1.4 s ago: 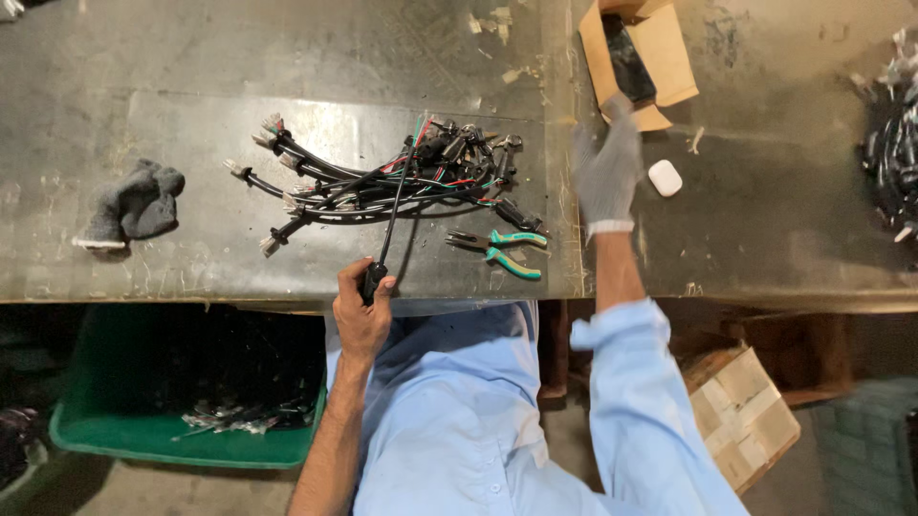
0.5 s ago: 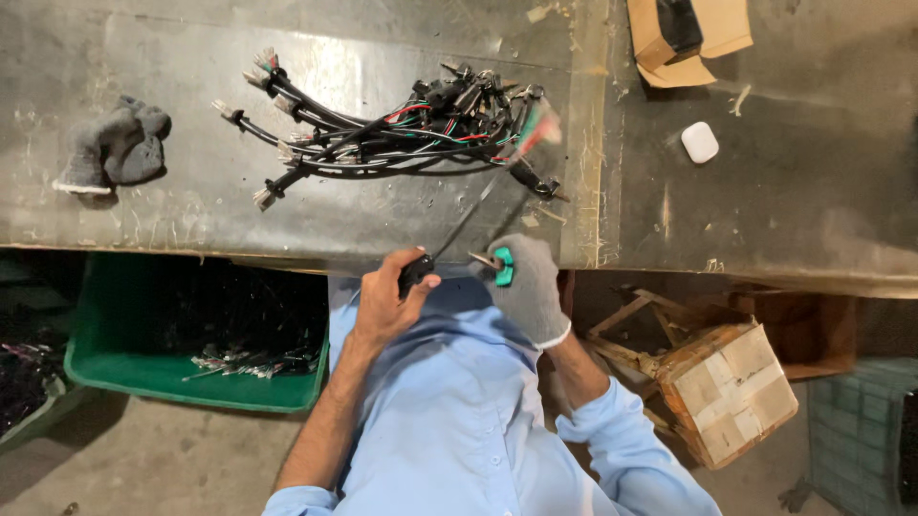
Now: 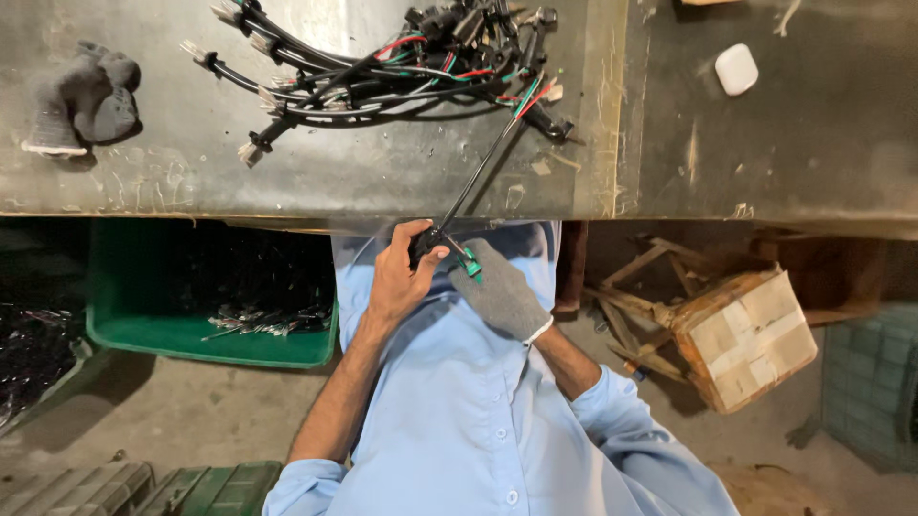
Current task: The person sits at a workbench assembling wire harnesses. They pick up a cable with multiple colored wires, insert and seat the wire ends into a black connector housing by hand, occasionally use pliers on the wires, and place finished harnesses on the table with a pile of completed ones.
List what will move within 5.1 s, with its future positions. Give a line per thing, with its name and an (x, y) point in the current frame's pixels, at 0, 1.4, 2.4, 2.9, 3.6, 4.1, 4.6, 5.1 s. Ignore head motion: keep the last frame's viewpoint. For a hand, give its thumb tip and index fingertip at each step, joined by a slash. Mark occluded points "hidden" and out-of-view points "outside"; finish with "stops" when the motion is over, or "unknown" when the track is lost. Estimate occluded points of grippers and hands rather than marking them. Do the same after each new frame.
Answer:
green-handled pliers: (468, 259) (460, 254) (459, 253) (455, 253) (474, 257) (461, 258) (472, 169) (473, 162)
black wire harness: (480, 169) (484, 157) (484, 156) (482, 159) (495, 187) (490, 182) (185, 289) hidden
left hand: (444, 249)/(424, 223) (433, 243)/(424, 218) (434, 243)/(421, 219) (437, 246)/(421, 219) (442, 257)/(437, 239) (445, 250)/(429, 224) (309, 257)/(246, 255) (444, 81)/(440, 50)
right hand: (455, 272)/(465, 251) (445, 266)/(457, 252) (445, 263)/(460, 256) (441, 264)/(454, 255) (456, 266)/(464, 241) (445, 269)/(451, 250) (453, 192)/(472, 150) (456, 175)/(476, 136)

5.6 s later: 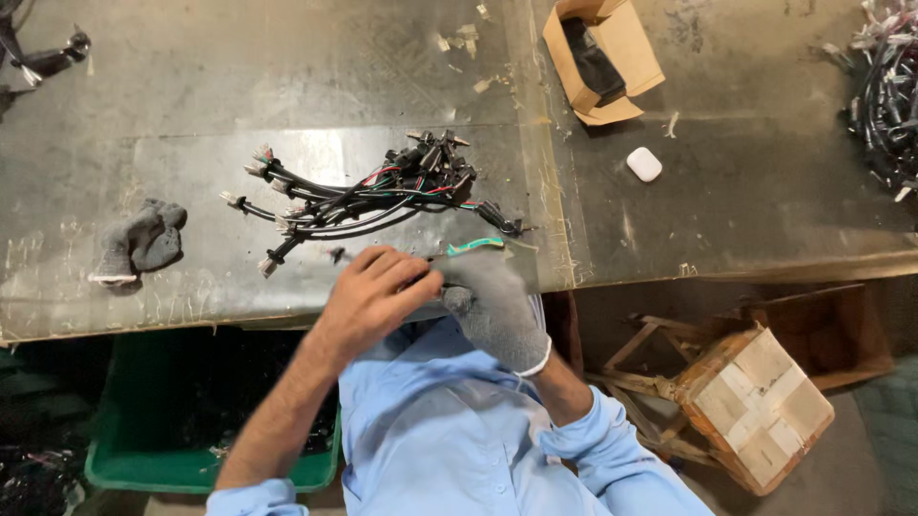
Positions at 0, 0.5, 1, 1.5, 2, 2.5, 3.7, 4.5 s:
black wire harness: (416, 268) (485, 268) (439, 324) (445, 348) (416, 326) (496, 287) (420, 340) (474, 271)
left hand: (427, 295)/(439, 276) (416, 319)/(424, 311) (381, 336)/(375, 307) (354, 323)/(344, 325) (304, 310)/(296, 297) (431, 337)/(421, 326) (353, 330)/(371, 317) (441, 352)/(454, 357)
right hand: (443, 288)/(445, 270) (489, 275)/(471, 288) (451, 335)/(446, 326) (430, 354)/(430, 341) (437, 344)/(435, 334) (460, 311)/(450, 322) (430, 355)/(446, 357) (440, 333)/(440, 319)

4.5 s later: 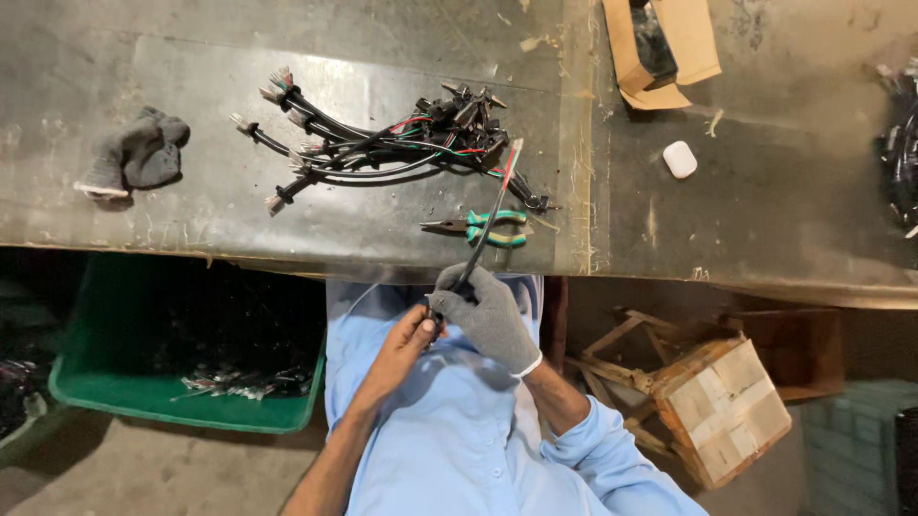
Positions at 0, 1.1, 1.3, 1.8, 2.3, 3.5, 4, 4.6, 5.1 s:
green-handled pliers: (473, 228) (473, 228) (473, 228) (473, 228) (471, 228) (449, 325) (448, 328) (445, 328) (437, 323)
black wire harness: (483, 241) (475, 221) (509, 241) (487, 228) (473, 218) (477, 267) (460, 255) (462, 256) (468, 250)
left hand: (438, 317)/(448, 323) (439, 314)/(440, 297) (438, 305)/(442, 294) (445, 310)/(445, 292) (420, 295)/(422, 280) (425, 338)/(416, 319) (417, 328)/(400, 306) (420, 324)/(403, 297) (417, 319)/(400, 293)
right hand: (441, 298)/(443, 284) (444, 307)/(456, 291) (444, 313)/(455, 295) (446, 307)/(452, 299) (461, 280)/(479, 249) (437, 333)/(436, 310) (436, 345)/(446, 328) (431, 344)/(450, 333) (424, 338)/(435, 315)

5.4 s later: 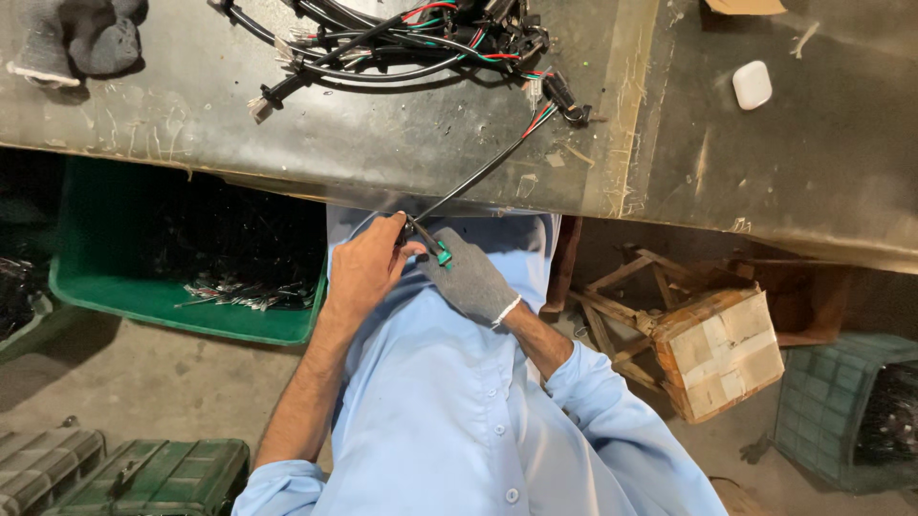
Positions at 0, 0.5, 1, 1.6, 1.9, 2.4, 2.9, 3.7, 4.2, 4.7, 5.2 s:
green-handled pliers: (439, 251) (456, 254) (454, 253) (466, 208) (475, 155) (474, 151) (480, 155) stops
black wire harness: (478, 176) (504, 203) (489, 175) (152, 239) hidden hidden hidden hidden hidden hidden hidden
black wire harness: (351, 44) (351, 44) (351, 44) (351, 44) (351, 44) (357, 25) (386, 102) (534, 164) (406, 245) (464, 239) (460, 240)
left hand: (424, 248)/(403, 215) (426, 253)/(427, 238) (438, 246)/(416, 217) (309, 228)/(257, 220) (281, 194)/(227, 178) (400, 3)/outside (424, 103)/(448, 90) (451, 229)/(447, 220) (459, 226)/(446, 240) (415, 236)/(406, 227) (425, 235)/(410, 227)
right hand: (424, 261)/(437, 245) (437, 264)/(442, 244) (441, 268)/(451, 248) (453, 220)/(458, 189) (451, 168)/(475, 130) (451, 164)/(476, 127) (480, 157)/(531, 99) (545, 168)/(517, 179) (436, 266)/(423, 266) (455, 255)/(452, 237) (451, 260)/(446, 236)

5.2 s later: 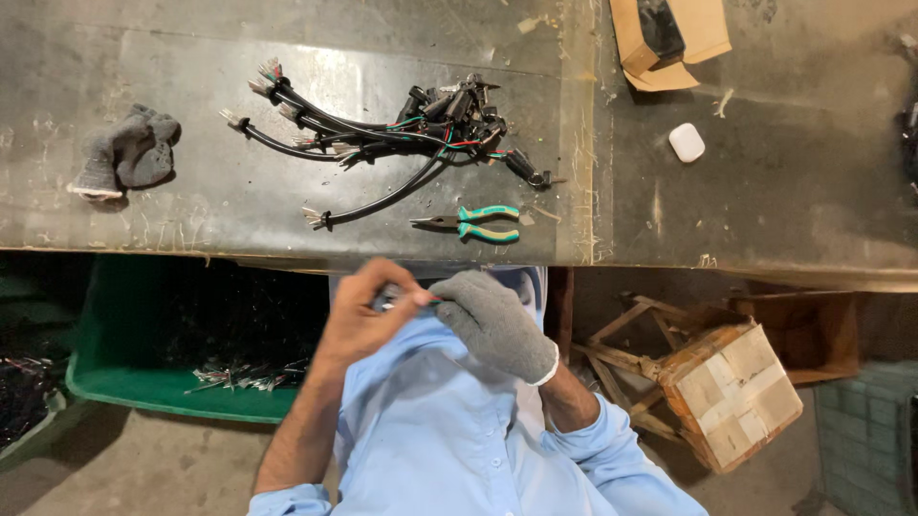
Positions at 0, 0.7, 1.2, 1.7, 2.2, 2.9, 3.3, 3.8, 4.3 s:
green-handled pliers: (465, 224) (465, 224) (465, 224) (465, 224) (465, 224) (465, 224) (470, 253) (482, 282) (449, 307)
black wire harness: (452, 300) (474, 255) (520, 261) (508, 232) (505, 232) (510, 235) (464, 216) (489, 240) (484, 240)
left hand: (420, 298)/(405, 292) (413, 302)/(414, 265) (432, 301)/(426, 287) (442, 303)/(445, 284) (446, 308)/(449, 289) (442, 309)/(443, 279) (405, 275)/(404, 263) (428, 313)/(423, 289) (434, 310)/(421, 288)
right hand: (444, 318)/(438, 296) (458, 282)/(447, 283) (467, 287)/(454, 278) (445, 301)/(460, 281) (449, 308)/(457, 287) (444, 294)/(442, 291) (449, 270)/(474, 228) (453, 278)/(447, 282) (441, 317)/(444, 293)

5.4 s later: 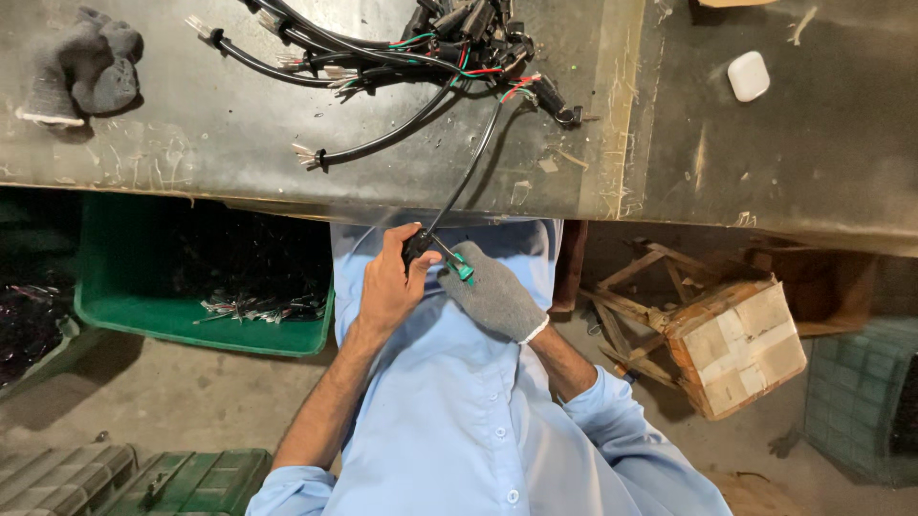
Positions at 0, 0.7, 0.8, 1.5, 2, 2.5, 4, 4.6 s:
green-handled pliers: (458, 265) (452, 262) (452, 261) (431, 267) (461, 265) (471, 265) (486, 206) (470, 161)
black wire harness: (468, 172) (467, 172) (470, 168) (466, 175) (479, 212) (492, 213) (144, 258) hidden
left hand: (435, 253)/(412, 226) (428, 255)/(411, 225) (424, 254)/(410, 223) (411, 251)/(399, 221) (417, 265)/(421, 253) (432, 275)/(433, 255) (291, 254)/(235, 255) (411, 89)/(418, 58)
right hand: (443, 280)/(456, 258) (438, 275)/(456, 258) (436, 272)/(457, 261) (408, 277)/(426, 269) (436, 275)/(443, 254) (456, 274)/(455, 251) (461, 214)/(477, 185) (448, 176)/(471, 137)

